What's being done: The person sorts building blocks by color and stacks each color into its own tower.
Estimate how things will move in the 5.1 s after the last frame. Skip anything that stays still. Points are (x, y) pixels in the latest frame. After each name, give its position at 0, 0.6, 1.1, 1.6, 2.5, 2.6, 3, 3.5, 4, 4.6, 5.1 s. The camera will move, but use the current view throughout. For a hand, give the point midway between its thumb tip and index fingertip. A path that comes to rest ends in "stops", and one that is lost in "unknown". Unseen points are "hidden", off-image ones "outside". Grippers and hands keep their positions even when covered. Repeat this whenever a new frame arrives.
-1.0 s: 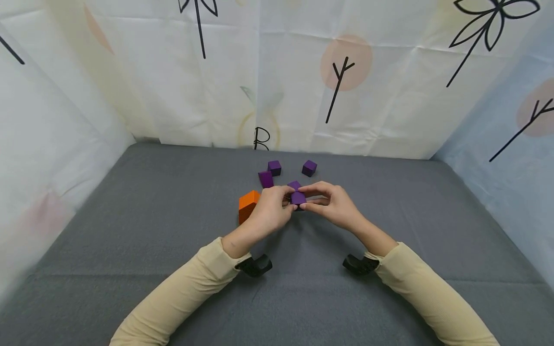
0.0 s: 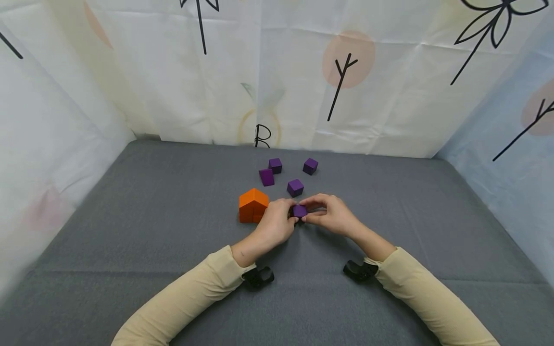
purple cube block: (295, 187) (295, 187) (295, 187) (295, 188) (308, 196) (310, 197) (314, 208) (314, 213) (316, 214) (321, 213) (321, 213)
right hand: (301, 212) (303, 199) (301, 186) (294, 186) (310, 196) (312, 197) (316, 208) (316, 213) stops

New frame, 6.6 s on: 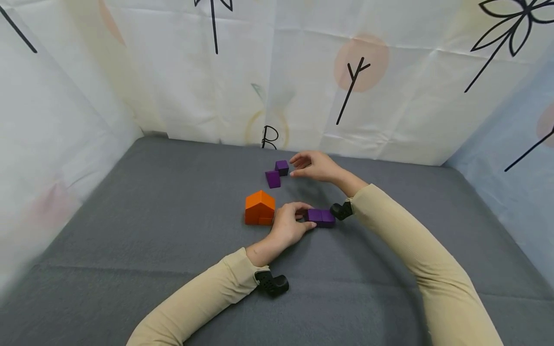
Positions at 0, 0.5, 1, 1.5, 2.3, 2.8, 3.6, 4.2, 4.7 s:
purple cube block: (281, 167) (281, 167) (283, 168) (289, 168) (307, 173) (314, 186) (319, 207) stops
right hand: (289, 169) (282, 164) (283, 167) (289, 167) (308, 173) (317, 186) (322, 206) (320, 211) (319, 210)

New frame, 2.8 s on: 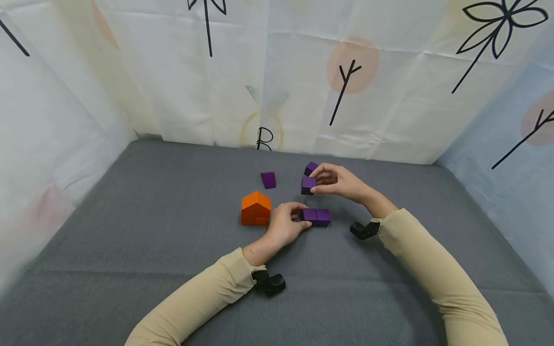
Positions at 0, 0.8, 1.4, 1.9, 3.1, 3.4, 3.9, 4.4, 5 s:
purple cube block: (308, 185) (314, 206) stops
purple cube block: (311, 168) (311, 168) (311, 168) (311, 168) (311, 169) (311, 170) (314, 175) (317, 185) (324, 197)
right hand: (311, 186) (316, 205) (315, 210) (314, 209) (313, 168) (312, 170) (314, 174) (317, 185) (324, 197)

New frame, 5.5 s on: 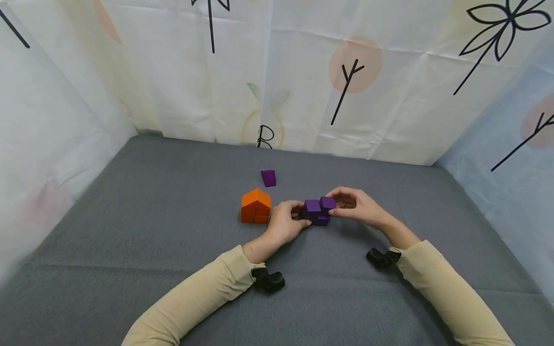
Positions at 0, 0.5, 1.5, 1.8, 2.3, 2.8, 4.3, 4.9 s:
purple triangular roof block: (268, 178) (268, 178) (268, 178) (268, 178) (268, 178) (268, 178) (283, 181) (301, 175)
right hand: (328, 207) (325, 210) (318, 185) (309, 176) (288, 164) (274, 168) (287, 178) (305, 176)

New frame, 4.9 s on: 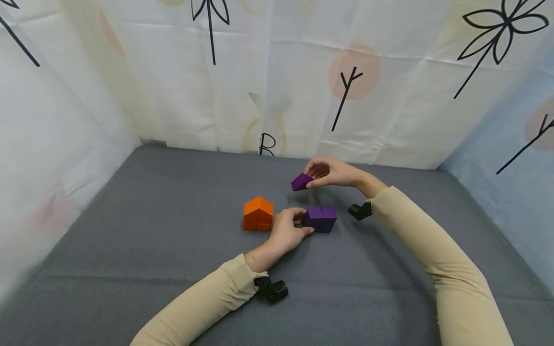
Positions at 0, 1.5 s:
purple triangular roof block: (302, 182) (322, 208)
right hand: (306, 182) (328, 209)

